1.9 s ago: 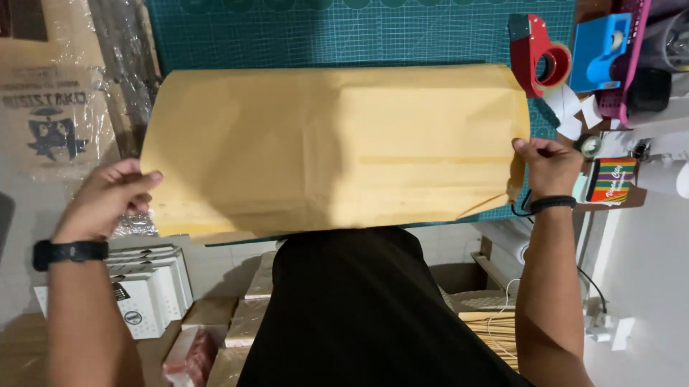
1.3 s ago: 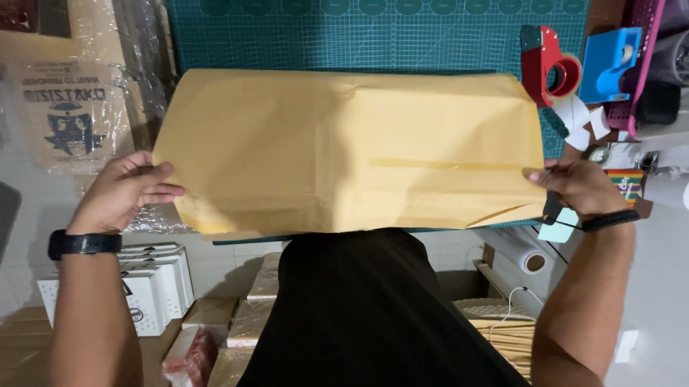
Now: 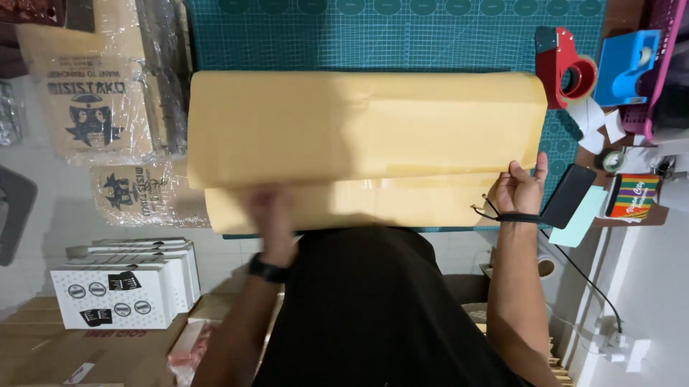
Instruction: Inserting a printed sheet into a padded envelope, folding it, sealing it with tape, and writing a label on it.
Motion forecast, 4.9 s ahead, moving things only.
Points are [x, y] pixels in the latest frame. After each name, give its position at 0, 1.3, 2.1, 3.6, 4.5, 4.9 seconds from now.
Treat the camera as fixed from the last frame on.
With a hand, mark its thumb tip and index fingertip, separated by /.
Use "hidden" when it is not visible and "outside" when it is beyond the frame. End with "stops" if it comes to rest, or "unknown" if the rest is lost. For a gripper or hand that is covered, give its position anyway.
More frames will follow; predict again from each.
left hand: [284, 192]/[267, 192] [348, 163]/[337, 155] [320, 162]/[313, 157] [354, 200]/[364, 187] [347, 197]/[355, 186] [347, 195]/[355, 183]
right hand: [515, 166]/[537, 158] [484, 148]/[469, 160] [375, 157]/[368, 174] [375, 169]/[373, 186] [376, 171]/[367, 188] [368, 192]/[372, 167]

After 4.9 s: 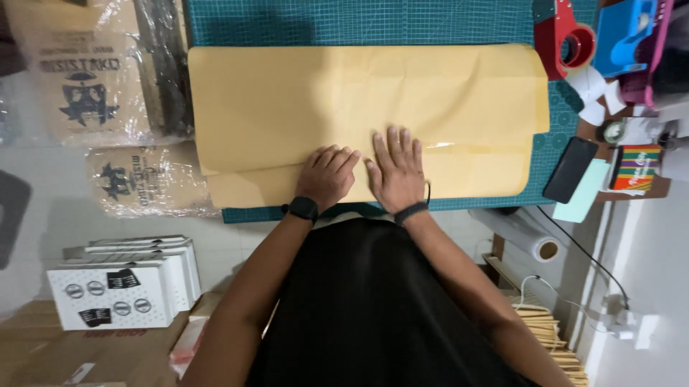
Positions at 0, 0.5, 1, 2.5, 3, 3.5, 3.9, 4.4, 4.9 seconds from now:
large yellow envelope parcel: [366, 125] [368, 125] [370, 113] [345, 131] [352, 122] [356, 128] [362, 125] [371, 116] [360, 119]
red handheld tape dispenser: [563, 40] [563, 40] [563, 40] [365, 67] [376, 213] [376, 249] [434, 264] [550, 150] [557, 148]
left hand: [350, 167]/[357, 154] [354, 167]/[359, 153] [356, 173]/[357, 159] [343, 165]/[349, 151] [345, 167]/[352, 155] [347, 167]/[354, 156] [371, 151]/[361, 147] [385, 198]/[398, 146] [379, 194]/[379, 170]
right hand: [371, 160]/[375, 134] [363, 38]/[361, 18] [342, 17]/outside [372, 56]/[371, 49] [367, 232]/[386, 209] [370, 235]/[377, 229] [437, 260]/[450, 256] [523, 172]/[539, 149] [452, 50]/[439, 28]

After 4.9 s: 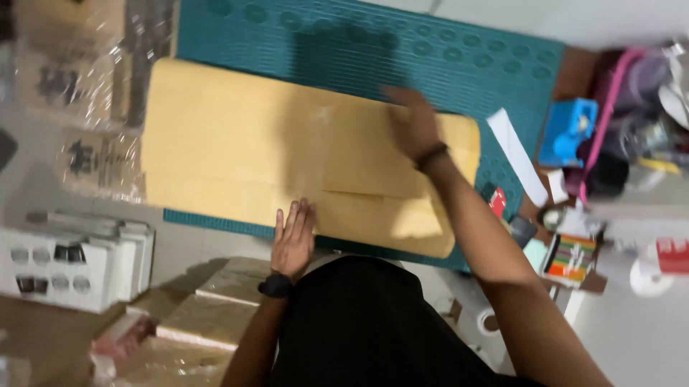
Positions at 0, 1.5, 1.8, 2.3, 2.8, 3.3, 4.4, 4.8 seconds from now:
large yellow envelope parcel: [307, 156] [303, 158] [306, 157] [325, 157] [336, 161] [352, 174] [351, 169] [349, 175]
left hand: [311, 230]/[314, 207] [320, 204]/[315, 180] [397, 230]/[417, 211] [394, 228]/[414, 215] [387, 233]/[378, 227] [378, 250]/[376, 233] [373, 236]/[367, 227] [378, 229]/[373, 232]
right hand: [401, 115]/[391, 94] [469, 196]/[479, 193] [445, 230]/[441, 238] [412, 202]/[402, 214] [399, 199]/[408, 204] [375, 279]/[393, 265] [371, 262]/[384, 249] [384, 262]/[390, 247]

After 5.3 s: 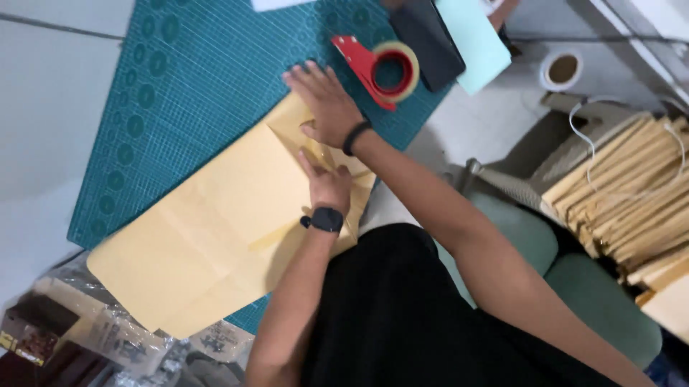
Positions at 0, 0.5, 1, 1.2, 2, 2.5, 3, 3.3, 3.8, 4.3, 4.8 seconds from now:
large yellow envelope parcel: [231, 220] [225, 220] [236, 218] [233, 225] [221, 232] [228, 228] [222, 235] [218, 236] [213, 238] [208, 232] [184, 230]
red handheld tape dispenser: [379, 71] [379, 71] [379, 71] [379, 71] [379, 71] [379, 71] [379, 71] [379, 71] [379, 71] [379, 71] [315, 50]
left hand: [338, 179]/[339, 180] [335, 175]/[339, 178] [336, 165]/[330, 150] [333, 164]/[325, 148] [329, 164]/[324, 156] [328, 165]/[324, 160] [326, 165]/[321, 160] [333, 169]/[322, 160] [333, 171]/[330, 160] [317, 170]/[305, 162] [300, 169]/[295, 171]
right hand: [308, 125]/[290, 80] [301, 149]/[283, 136] [307, 118]/[296, 139] [299, 130]/[299, 129] [370, 165]/[371, 140] [360, 181]/[374, 159] [353, 184]/[360, 190] [347, 189]/[351, 192] [329, 220]/[333, 203] [341, 190]/[338, 182] [337, 56]/[324, 36]

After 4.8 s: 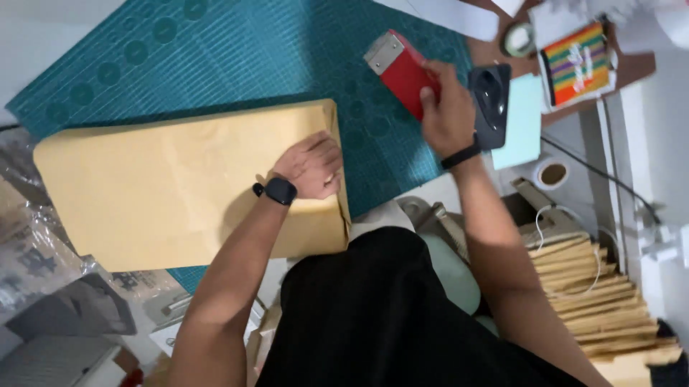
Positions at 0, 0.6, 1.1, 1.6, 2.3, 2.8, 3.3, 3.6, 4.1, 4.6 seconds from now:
large yellow envelope parcel: [199, 185] [172, 176] [181, 181] [195, 177] [220, 159] [232, 167] [237, 181] stops
red handheld tape dispenser: [407, 75] [367, 80] [365, 104] [363, 218] [350, 287] [350, 271] [381, 286] [408, 260] [380, 109] [366, 144]
left hand: [335, 171]/[327, 170] [333, 165]/[331, 164] [340, 169]/[336, 161] [334, 173]/[345, 154] [332, 159]/[326, 152] [341, 243]/[341, 234] [369, 252]/[370, 233] [390, 231]/[390, 222] [325, 61]/[325, 73] [300, 97]/[266, 98]
right hand: [424, 91]/[422, 68] [360, 74]/[341, 75] [368, 103]/[348, 82] [367, 220]/[361, 196] [354, 287]/[352, 264] [354, 262]/[344, 245] [373, 306]/[384, 277] [397, 278]/[408, 256] [381, 120]/[373, 88] [371, 150]/[360, 126]

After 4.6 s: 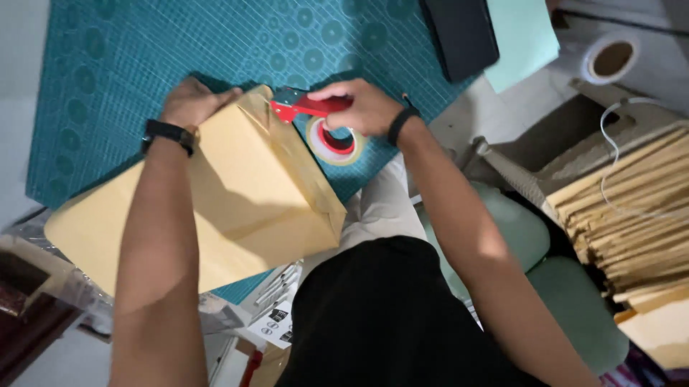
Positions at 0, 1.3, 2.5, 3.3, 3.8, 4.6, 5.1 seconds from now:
large yellow envelope parcel: [205, 199] [216, 254] [194, 201] [204, 227] [203, 239] [181, 235] [164, 251]
red handheld tape dispenser: [321, 120] [382, 283] [332, 136] [376, 252] [367, 285] [401, 247] [391, 120]
left hand: [245, 88]/[214, 103] [373, 271]/[361, 235] [218, 106]/[198, 79] [289, 177]/[293, 153] [346, 273]/[350, 249] [272, 105]/[246, 82] [308, 173]/[278, 141]
right hand: [328, 126]/[311, 99] [377, 306]/[385, 278] [337, 125]/[317, 98] [379, 257]/[369, 228] [366, 276]/[350, 257] [405, 247]/[402, 216] [390, 134]/[396, 93]

